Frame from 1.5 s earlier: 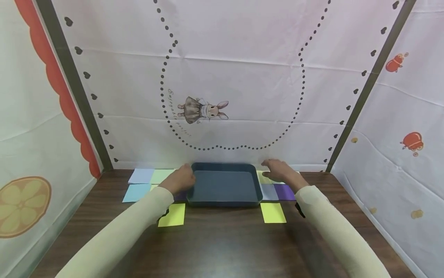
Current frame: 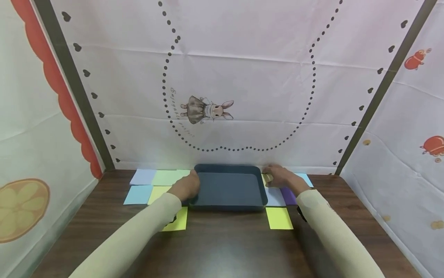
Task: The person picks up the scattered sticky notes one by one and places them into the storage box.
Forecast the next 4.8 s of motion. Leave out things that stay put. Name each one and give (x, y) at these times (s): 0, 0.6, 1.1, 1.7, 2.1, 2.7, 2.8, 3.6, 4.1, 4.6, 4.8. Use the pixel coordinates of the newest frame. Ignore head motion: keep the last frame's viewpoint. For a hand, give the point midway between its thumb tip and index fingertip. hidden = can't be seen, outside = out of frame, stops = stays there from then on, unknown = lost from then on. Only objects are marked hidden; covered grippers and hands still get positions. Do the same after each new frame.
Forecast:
pale yellow sticky note: (267, 179) (267, 180) (270, 179) (271, 176) (271, 170) (264, 166) (261, 166) (237, 167) (223, 167) (213, 170) (210, 171)
right hand: (255, 179) (255, 178) (259, 169) (262, 167) (262, 162) (256, 157) (252, 157) (228, 159) (215, 162) (205, 165) (201, 165)

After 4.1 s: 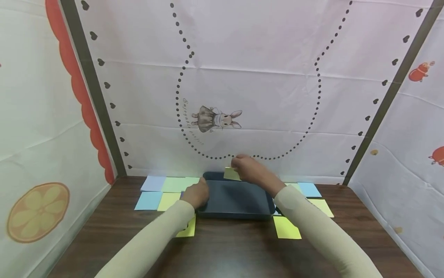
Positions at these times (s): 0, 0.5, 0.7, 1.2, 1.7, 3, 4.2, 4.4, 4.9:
pale yellow sticky note: (232, 174) (221, 177) (218, 178) (212, 180) (210, 183) (211, 183) (216, 187) stops
right hand: (224, 169) (214, 171) (210, 172) (206, 176) (206, 185) (205, 193) (219, 179) (228, 176) (247, 171)

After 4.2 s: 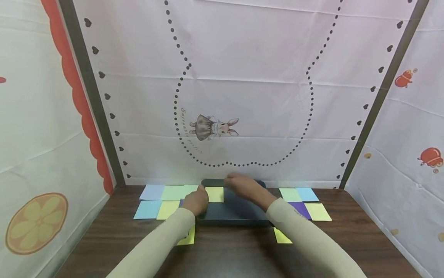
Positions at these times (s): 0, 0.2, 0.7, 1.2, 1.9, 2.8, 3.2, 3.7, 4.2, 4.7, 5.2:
right hand: (218, 186) (226, 182) (245, 176) (260, 179) (265, 196) (262, 204) (261, 204) (261, 205) (264, 199) (268, 198) (269, 194)

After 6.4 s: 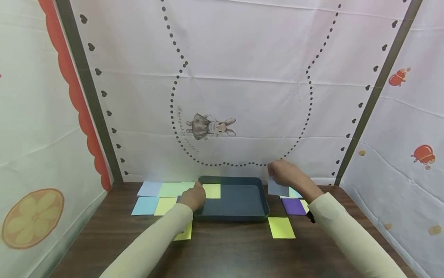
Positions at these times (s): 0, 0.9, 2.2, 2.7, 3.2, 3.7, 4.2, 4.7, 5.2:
lavender-blue sticky note: (278, 187) (246, 198) (204, 208) (203, 211) (203, 210) (204, 209) (202, 210) (203, 210) (208, 210)
right hand: (263, 177) (237, 190) (201, 203) (195, 215) (192, 216) (193, 216) (194, 215) (197, 213) (212, 199)

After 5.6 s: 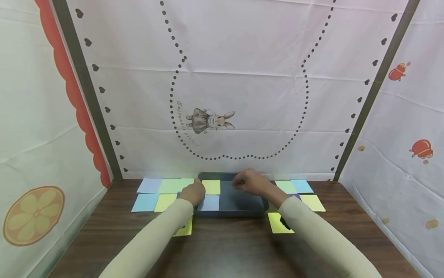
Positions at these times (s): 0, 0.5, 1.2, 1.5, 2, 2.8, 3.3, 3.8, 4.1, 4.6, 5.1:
right hand: (224, 186) (237, 180) (255, 178) (261, 179) (268, 181) (271, 182) (273, 184) (273, 185) (272, 183) (274, 177) (278, 176)

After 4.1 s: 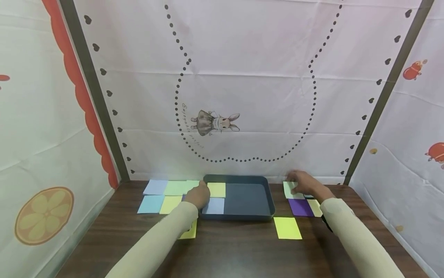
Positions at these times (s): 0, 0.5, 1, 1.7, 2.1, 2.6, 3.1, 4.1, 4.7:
pale green sticky note: (291, 190) (293, 190) (297, 190) (299, 187) (291, 181) (277, 178) (264, 178) (236, 181) (230, 183)
right hand: (279, 186) (281, 180) (285, 180) (286, 177) (280, 172) (266, 167) (254, 168) (229, 174) (225, 180)

